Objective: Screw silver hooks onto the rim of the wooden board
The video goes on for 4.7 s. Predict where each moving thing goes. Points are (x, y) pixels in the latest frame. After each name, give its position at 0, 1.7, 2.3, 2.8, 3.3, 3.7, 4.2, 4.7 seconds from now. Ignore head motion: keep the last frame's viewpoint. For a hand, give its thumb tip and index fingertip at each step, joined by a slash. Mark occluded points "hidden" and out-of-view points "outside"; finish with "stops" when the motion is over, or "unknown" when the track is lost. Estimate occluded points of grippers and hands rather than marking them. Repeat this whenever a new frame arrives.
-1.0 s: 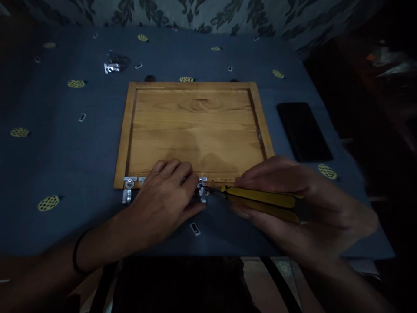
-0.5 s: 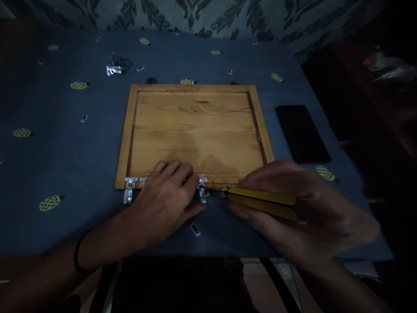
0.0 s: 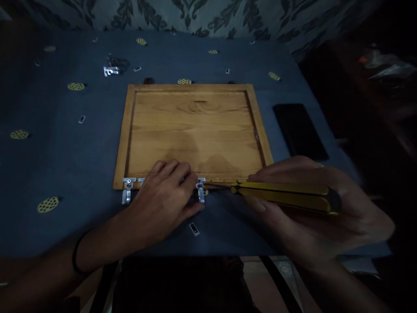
yellow and black screwdriver: (270, 192) (271, 195) (282, 196) (293, 196) (267, 192) (262, 192) (257, 191) (261, 187)
right hand: (232, 188)/(264, 189) (238, 196)/(249, 201) unknown

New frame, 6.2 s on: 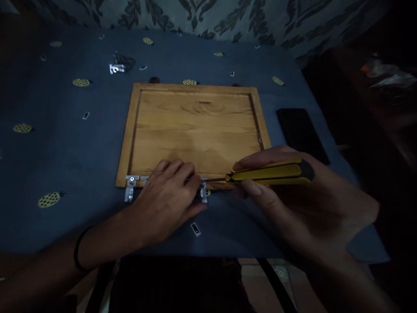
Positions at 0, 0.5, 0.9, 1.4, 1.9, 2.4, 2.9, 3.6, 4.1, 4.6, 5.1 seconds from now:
yellow and black screwdriver: (258, 175) (256, 173) (257, 172) (247, 175) (264, 173) (254, 176) (252, 176) (257, 177) (255, 178) (261, 180) (262, 182)
right hand: (233, 182)/(237, 173) (233, 175)/(234, 167) (234, 174)/(239, 169) (222, 179)/(219, 171) (236, 175)/(240, 167) (228, 179)/(232, 169) (226, 181)/(231, 170) (229, 179)/(236, 172) (225, 182)/(232, 175) (233, 182)/(235, 175) (234, 183)/(241, 179)

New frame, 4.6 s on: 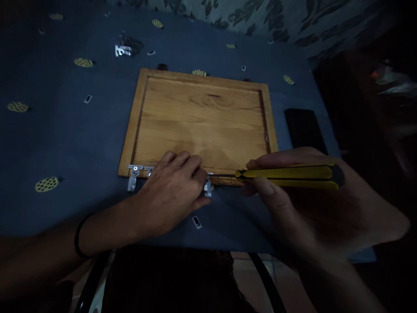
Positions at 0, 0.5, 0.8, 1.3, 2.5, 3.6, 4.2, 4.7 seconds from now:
yellow and black screwdriver: (277, 175) (278, 177) (274, 178) (270, 171) (264, 168) (279, 169) (271, 169) (269, 174)
right hand: (246, 176)/(249, 169) (246, 178)/(256, 173) (241, 180)/(248, 166) (238, 171)/(243, 165) (232, 168)/(255, 175) (244, 167)/(257, 162) (237, 171)/(246, 166) (228, 175)/(252, 168)

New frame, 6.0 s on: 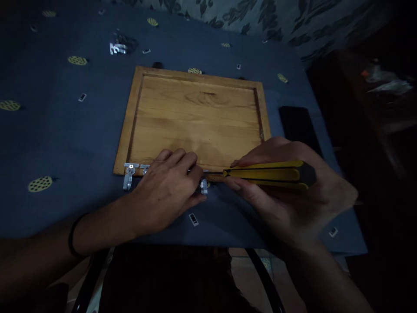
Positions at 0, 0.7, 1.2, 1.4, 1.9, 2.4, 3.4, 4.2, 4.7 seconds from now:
yellow and black screwdriver: (259, 173) (259, 170) (314, 169) (290, 167) (274, 166) (266, 165) (262, 170) (274, 169) (286, 174)
right hand: (214, 175)/(235, 171) (216, 170)/(238, 175) (254, 159)/(273, 165) (246, 158)/(260, 169) (233, 159)/(248, 160) (229, 161)/(239, 162) (224, 173)/(231, 174) (247, 166)/(255, 164) (252, 169)/(265, 171)

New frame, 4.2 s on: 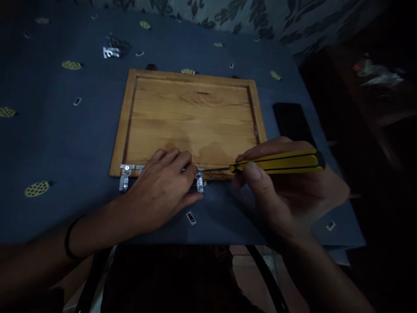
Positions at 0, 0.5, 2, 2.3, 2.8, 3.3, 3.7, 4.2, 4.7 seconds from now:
yellow and black screwdriver: (263, 164) (275, 169) (287, 168) (282, 168) (287, 170) (287, 172) (270, 168) (253, 163) (251, 162)
left hand: (197, 191)/(192, 174) (198, 187)/(193, 176) (230, 240)/(230, 203) (202, 194)/(197, 169) (199, 192)/(194, 169) (199, 190)/(194, 173) (198, 189)/(195, 172) (198, 190)/(194, 174) (198, 190)/(193, 175)
right hand: (238, 162)/(245, 160) (243, 165)/(255, 167) (274, 159)/(270, 161) (268, 159)/(268, 161) (270, 160)/(270, 161) (262, 165)/(266, 163) (242, 165)/(252, 163) (212, 166)/(234, 164) (224, 167)/(224, 153)

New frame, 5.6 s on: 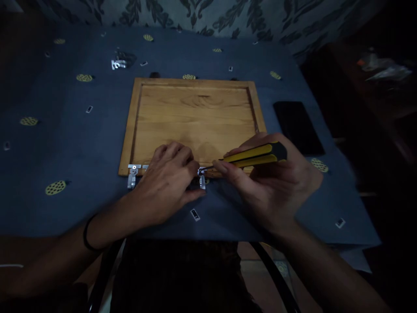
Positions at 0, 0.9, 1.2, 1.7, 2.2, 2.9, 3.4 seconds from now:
yellow and black screwdriver: (244, 159) (318, 137) (267, 155) (263, 153) (268, 147) (280, 135) (280, 134)
left hand: (201, 189)/(197, 173) (200, 189)/(194, 174) (201, 189)/(193, 172) (201, 190)/(195, 171) (200, 183)/(189, 166) (153, 175)/(152, 166) (186, 194)/(180, 172)
right hand: (209, 159)/(235, 168) (277, 122)/(282, 156) (235, 144)/(246, 169) (237, 146)/(243, 155) (261, 134)/(258, 148) (287, 115)/(280, 135) (287, 113)/(280, 131)

